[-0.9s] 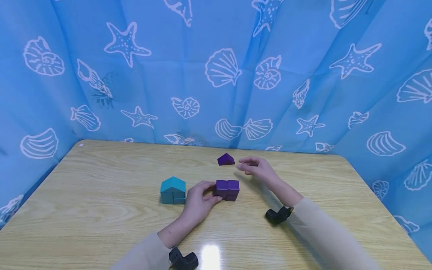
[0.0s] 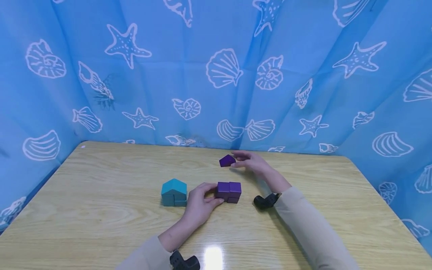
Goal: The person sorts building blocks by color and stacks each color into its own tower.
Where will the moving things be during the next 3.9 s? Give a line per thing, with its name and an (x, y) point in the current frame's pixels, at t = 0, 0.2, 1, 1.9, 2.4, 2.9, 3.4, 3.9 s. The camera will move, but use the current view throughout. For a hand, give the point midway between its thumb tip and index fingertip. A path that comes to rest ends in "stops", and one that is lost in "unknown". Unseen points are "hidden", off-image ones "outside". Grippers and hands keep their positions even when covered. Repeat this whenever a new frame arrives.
purple triangular block: (227, 161) (228, 161) (231, 161) (239, 164) (236, 172) (231, 180) (230, 181) (229, 183)
right hand: (235, 159) (234, 160) (238, 162) (246, 166) (242, 174) (236, 182) stops

